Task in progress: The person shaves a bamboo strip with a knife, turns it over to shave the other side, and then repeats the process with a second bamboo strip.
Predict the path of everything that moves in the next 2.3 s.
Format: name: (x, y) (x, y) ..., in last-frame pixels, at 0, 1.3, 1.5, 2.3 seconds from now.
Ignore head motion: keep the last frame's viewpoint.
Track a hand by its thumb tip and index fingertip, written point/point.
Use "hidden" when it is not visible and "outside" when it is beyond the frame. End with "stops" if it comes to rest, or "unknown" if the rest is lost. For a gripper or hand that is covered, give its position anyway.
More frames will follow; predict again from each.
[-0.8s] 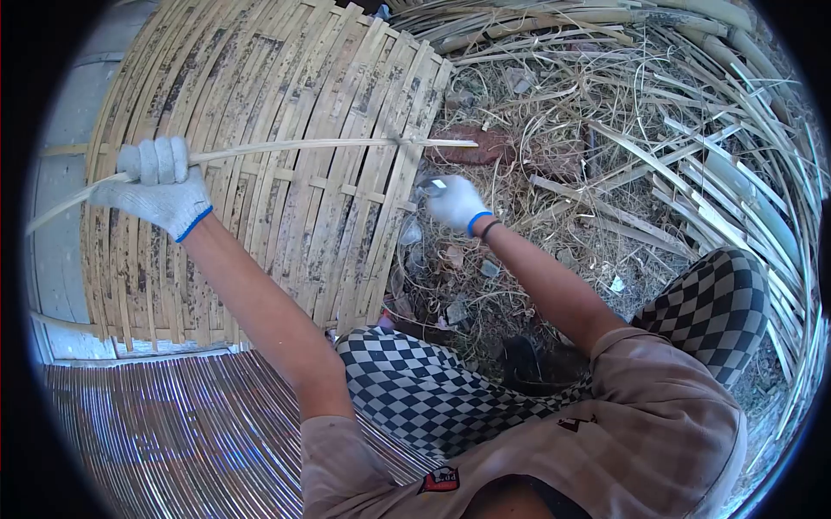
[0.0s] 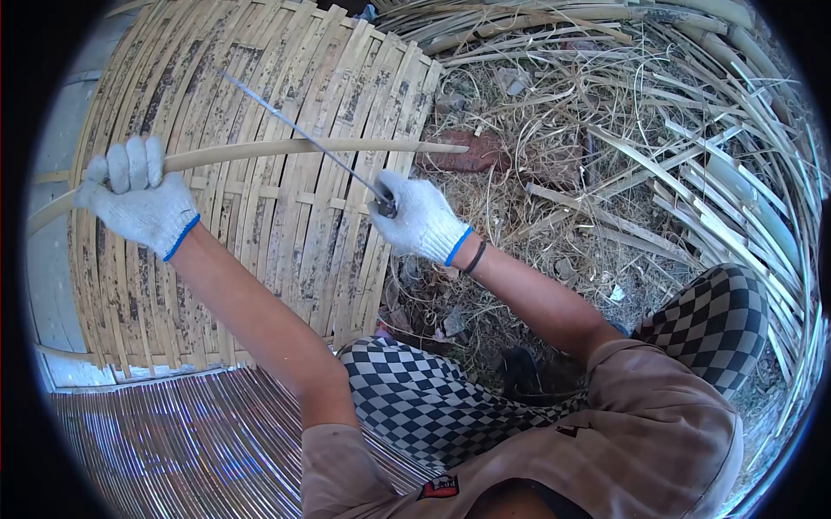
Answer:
long thin bamboo strip: (216, 154) (220, 167) (229, 160) (195, 163)
long metal knife: (325, 152) (443, 168) (351, 138) (329, 149)
left hand: (77, 184)/(112, 190) (78, 225)/(118, 208) (77, 219)/(114, 203) (90, 211)/(119, 177)
right hand: (383, 207)/(390, 197) (433, 192)/(444, 197) (407, 188)/(410, 183) (373, 208)/(376, 201)

